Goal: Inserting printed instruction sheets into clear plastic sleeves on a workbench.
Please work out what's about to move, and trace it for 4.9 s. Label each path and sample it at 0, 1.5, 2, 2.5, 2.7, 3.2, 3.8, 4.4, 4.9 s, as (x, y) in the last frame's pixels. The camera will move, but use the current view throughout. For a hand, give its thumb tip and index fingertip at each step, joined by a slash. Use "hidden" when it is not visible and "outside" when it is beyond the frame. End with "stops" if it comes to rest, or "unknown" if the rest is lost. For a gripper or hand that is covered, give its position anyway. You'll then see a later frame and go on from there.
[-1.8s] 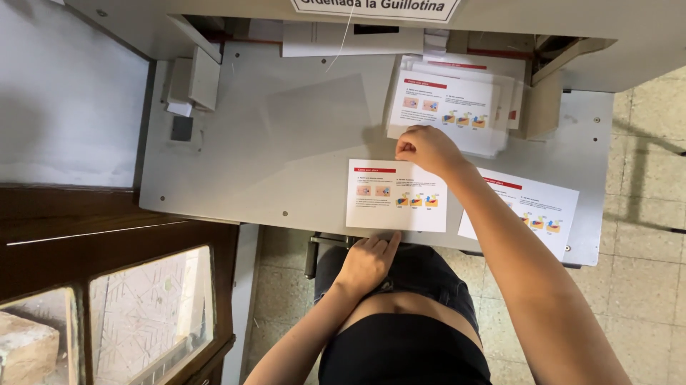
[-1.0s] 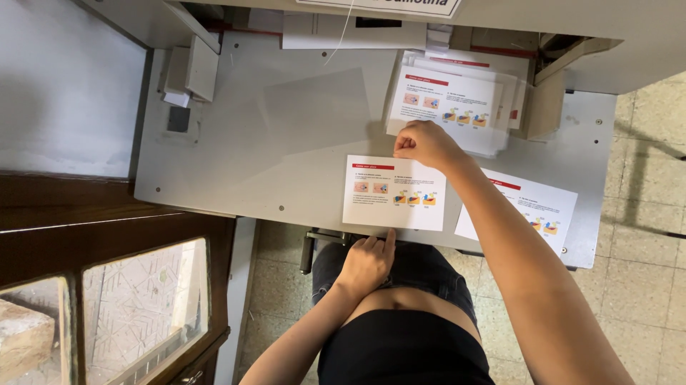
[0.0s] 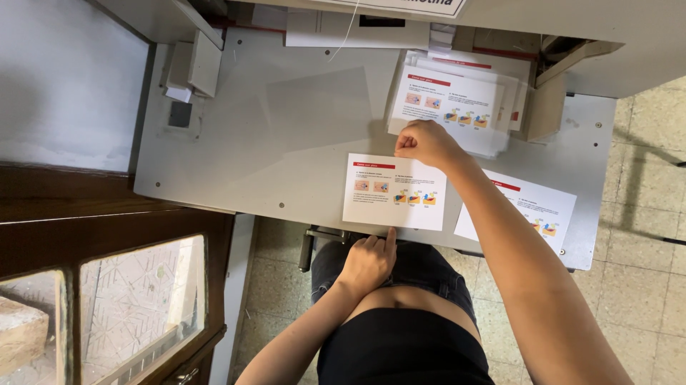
clear plastic sleeve: hidden (288, 134) (288, 134) (288, 134) (269, 160) (246, 204) (379, 200) (402, 201) (403, 203)
left hand: (391, 246)/(393, 229) (391, 245)/(394, 229) (391, 246)/(394, 229) (289, 198)/(272, 173) (277, 212)/(247, 176) (248, 223)/(257, 216) (342, 224)/(339, 217) (348, 215)/(340, 201) (348, 212)/(342, 199)
right hand: (394, 157)/(400, 152) (394, 156)/(400, 151) (398, 148)/(401, 146) (526, 197)/(526, 195) (549, 232)/(547, 228) (470, 223)/(468, 216) (419, 236)/(412, 233) (444, 197)/(455, 183) (442, 197)/(451, 184)

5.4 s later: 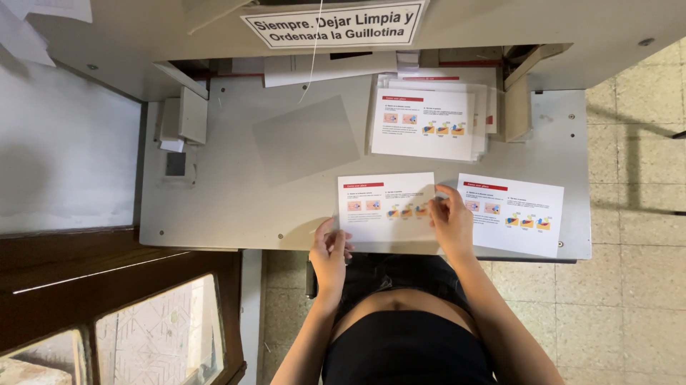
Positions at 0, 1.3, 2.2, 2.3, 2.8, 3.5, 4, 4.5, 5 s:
clear plastic sleeve: (390, 215) (386, 206) (603, 208) (605, 210) (576, 211) (562, 203) (559, 203) (555, 203) (553, 204)
left hand: (340, 233)/(333, 221) (337, 234)/(335, 222) (335, 173)/(336, 175) (334, 172)/(337, 175) (329, 172)/(332, 180) (320, 170)/(340, 174) stops
right hand: (432, 204)/(435, 191) (435, 204)/(440, 189) (585, 258)/(604, 239) (605, 249)/(613, 240) (586, 245)/(595, 235) (575, 241)/(582, 233) (572, 240)/(579, 232) stops

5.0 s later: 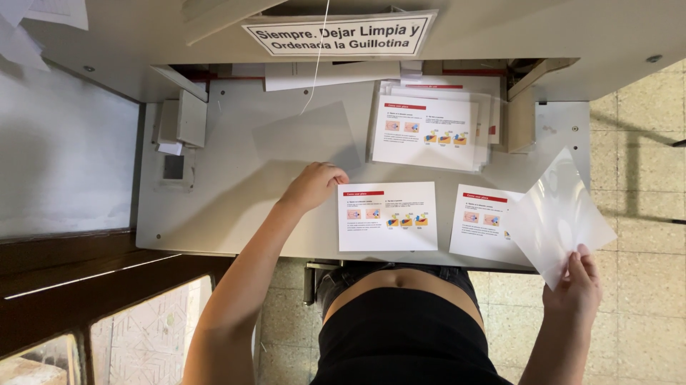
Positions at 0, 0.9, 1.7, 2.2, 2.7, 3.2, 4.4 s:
clear plastic sleeve: (560, 217) (555, 215) (548, 216) (537, 215) (520, 226) (515, 228) (545, 224)

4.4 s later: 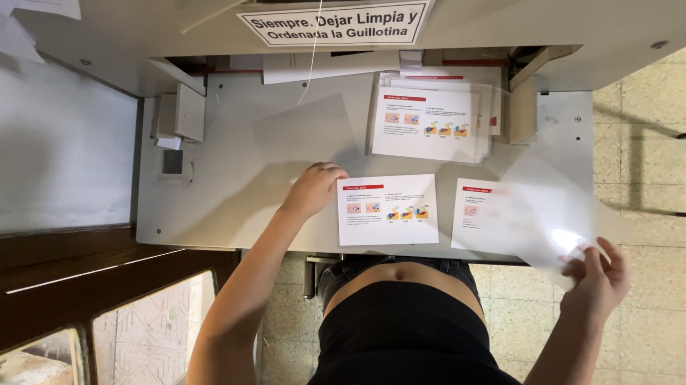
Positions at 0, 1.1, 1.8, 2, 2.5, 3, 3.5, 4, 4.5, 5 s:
clear plastic sleeve: (547, 216) (515, 225) stops
left hand: (331, 180)/(345, 178) (333, 223)/(333, 201) (336, 219)/(325, 191) (337, 219)/(324, 190) (337, 216)/(320, 186) stops
right hand: (587, 248)/(595, 240) (443, 213)/(448, 211) (442, 214)/(447, 212) (441, 216)/(446, 213) (444, 215)/(447, 213) (443, 217)/(446, 213) (444, 218)/(446, 215) (443, 218)/(445, 215) (442, 214)/(446, 213) (440, 209)/(448, 208)

